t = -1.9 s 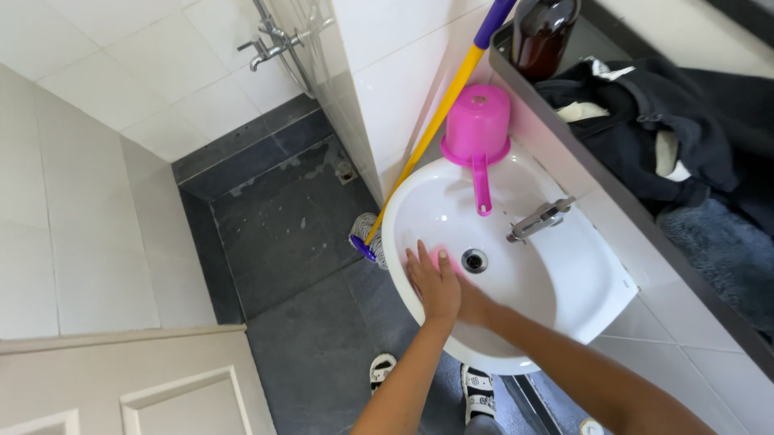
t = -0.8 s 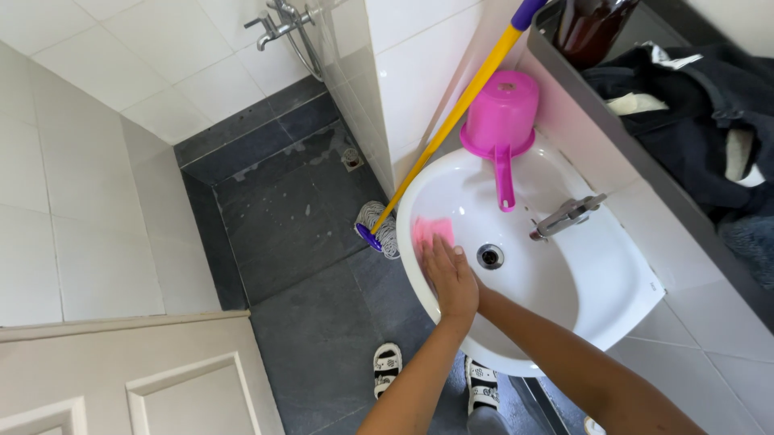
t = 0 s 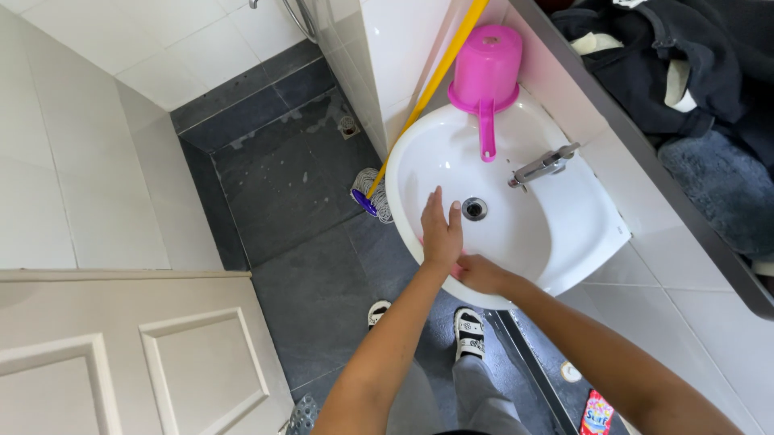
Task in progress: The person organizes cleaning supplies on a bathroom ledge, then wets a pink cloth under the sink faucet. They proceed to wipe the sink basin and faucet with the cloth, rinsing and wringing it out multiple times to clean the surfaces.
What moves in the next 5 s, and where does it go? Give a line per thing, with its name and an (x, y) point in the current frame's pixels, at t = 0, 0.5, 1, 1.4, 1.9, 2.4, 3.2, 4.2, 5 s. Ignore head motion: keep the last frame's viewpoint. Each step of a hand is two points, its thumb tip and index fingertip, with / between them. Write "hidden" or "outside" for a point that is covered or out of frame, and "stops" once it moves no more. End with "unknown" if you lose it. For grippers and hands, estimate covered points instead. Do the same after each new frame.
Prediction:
pink cloth: (457, 269) (435, 238) (496, 283) (519, 286) (545, 281) (579, 240) (480, 280) (538, 319) (534, 344)
left hand: (461, 207)/(442, 191) (480, 226)/(468, 216) (491, 239)/(481, 236) (496, 251)/(485, 255) (556, 315)/(539, 281) (622, 293)/(619, 248) (489, 317)/(481, 271) (548, 385)/(543, 340) (497, 333)/(493, 328)
right hand: (460, 274)/(446, 262) (460, 268)/(463, 267) (457, 289)/(466, 293) (492, 294)/(500, 299) (518, 326)/(516, 293) (582, 282)/(594, 249) (459, 310)/(457, 278) (543, 345)/(544, 321) (561, 325)/(530, 308)

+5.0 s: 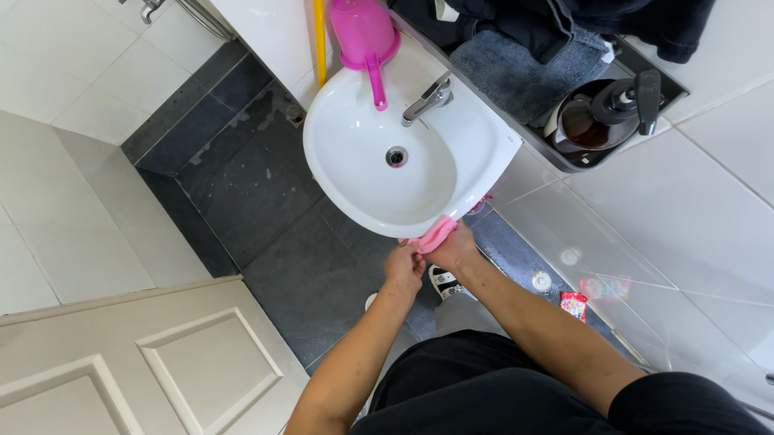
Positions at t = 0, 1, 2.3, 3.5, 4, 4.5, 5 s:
pink cloth: (437, 234) (477, 226) (357, 236) (358, 236) (363, 253) (349, 235) (320, 184)
left hand: (416, 240)/(413, 238) (446, 244)/(455, 240) (337, 237)/(355, 228) (343, 237)/(356, 235) (330, 242)/(354, 226) (349, 235)/(367, 221) (328, 185)/(313, 180)
right hand: (454, 210)/(426, 204) (496, 204)/(474, 189) (366, 203)/(350, 197) (373, 234)/(356, 240) (383, 249)/(377, 245) (347, 243)/(355, 240) (346, 234)/(351, 215)

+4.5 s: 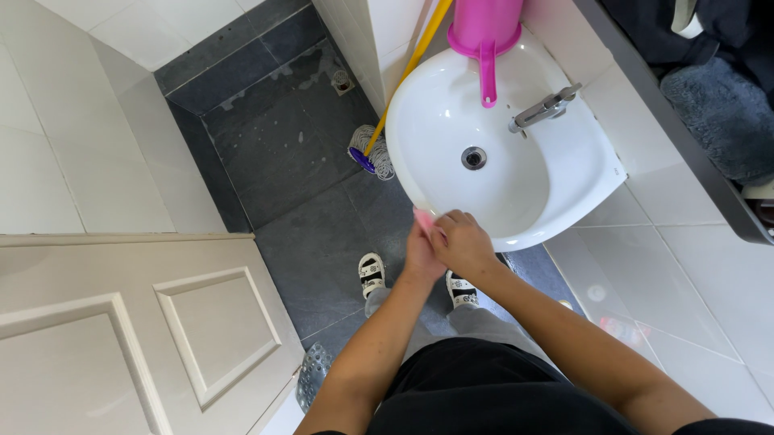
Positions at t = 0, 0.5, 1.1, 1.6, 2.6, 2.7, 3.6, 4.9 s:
pink cloth: (424, 221) (398, 157) (408, 112) (412, 110) (453, 250) (469, 255) (529, 234) (494, 195)
left hand: (416, 219)/(437, 208) (410, 160)/(389, 149) (418, 122)/(398, 104) (421, 122)/(408, 93) (472, 239)/(454, 254) (483, 242)/(471, 258) (505, 203)/(510, 208) (510, 193)/(506, 180)
right hand: (434, 233)/(439, 230) (429, 221)/(436, 201) (406, 179)/(416, 157) (406, 180)/(419, 152) (516, 272)/(501, 246) (528, 272)/(515, 248) (548, 211)/(542, 204) (497, 145)/(468, 151)

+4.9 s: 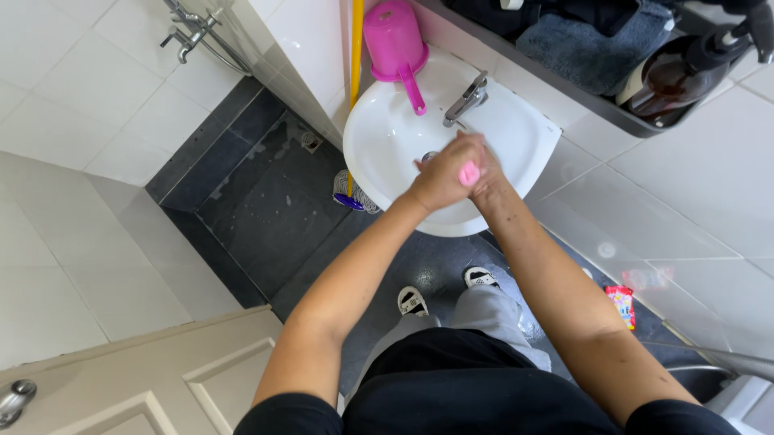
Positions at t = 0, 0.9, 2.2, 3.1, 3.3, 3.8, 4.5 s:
pink cloth: (468, 174) (452, 160) (445, 138) (437, 156) (437, 157) (437, 161) (436, 166)
left hand: (478, 168)/(471, 157) (451, 155)/(444, 155) (412, 114)/(412, 104) (452, 153)/(471, 157) (448, 142)/(456, 150) (456, 129)/(459, 128) (448, 117)/(444, 120)
right hand: (461, 132)/(437, 144) (440, 101)/(444, 119) (469, 124)/(470, 122) (406, 197)/(419, 196) (404, 198)/(412, 193) (426, 194)/(425, 190) (451, 145)/(444, 149)

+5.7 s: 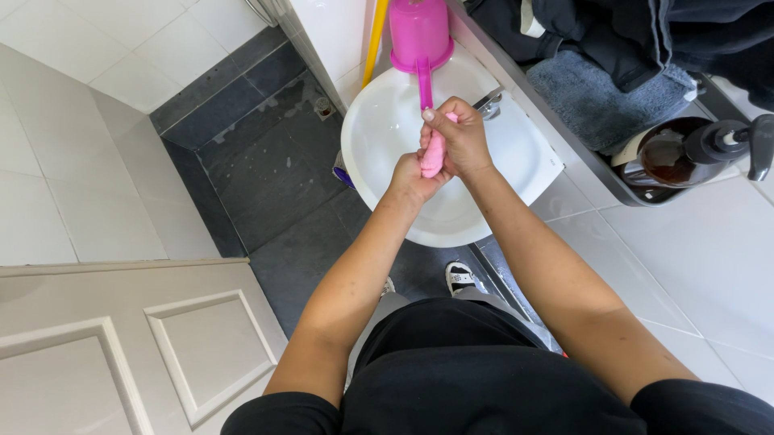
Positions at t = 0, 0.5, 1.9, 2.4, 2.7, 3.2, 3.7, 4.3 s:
pink cloth: (435, 147) (448, 168) (434, 151) (418, 161) (407, 168) hidden hidden (405, 176)
left hand: (424, 148)/(436, 135) (438, 166)/(431, 120) (408, 126)/(402, 106) (433, 142)/(444, 132) (436, 159)/(439, 155) (428, 157)/(434, 163) (422, 133)/(423, 136) (466, 182)/(461, 178)
right hand: (432, 110)/(442, 118) (446, 121)/(447, 125) (449, 135)/(448, 130) (385, 168)/(408, 181) (356, 224)/(382, 218) (396, 216)/(401, 218) (401, 212)/(399, 212) (447, 170)/(434, 174)

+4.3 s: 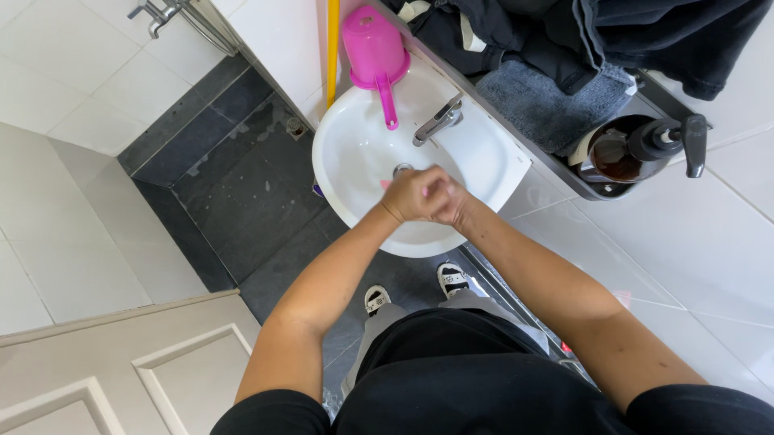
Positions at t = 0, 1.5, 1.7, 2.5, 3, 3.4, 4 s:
pink cloth: (387, 185) hidden hidden (402, 182) (398, 164) (403, 181) (409, 222)
left hand: (446, 184)/(441, 180) (417, 167)/(420, 170) (419, 172)/(422, 169) (393, 174)/(393, 153) (389, 177)/(409, 147) (388, 175)/(380, 167) (390, 216)/(374, 182)
right hand: (428, 174)/(416, 179) (361, 237)/(380, 228) (374, 231)/(383, 224) (407, 189)/(407, 174) (395, 187)/(394, 153) (414, 182)/(422, 166) (426, 205)/(433, 192)

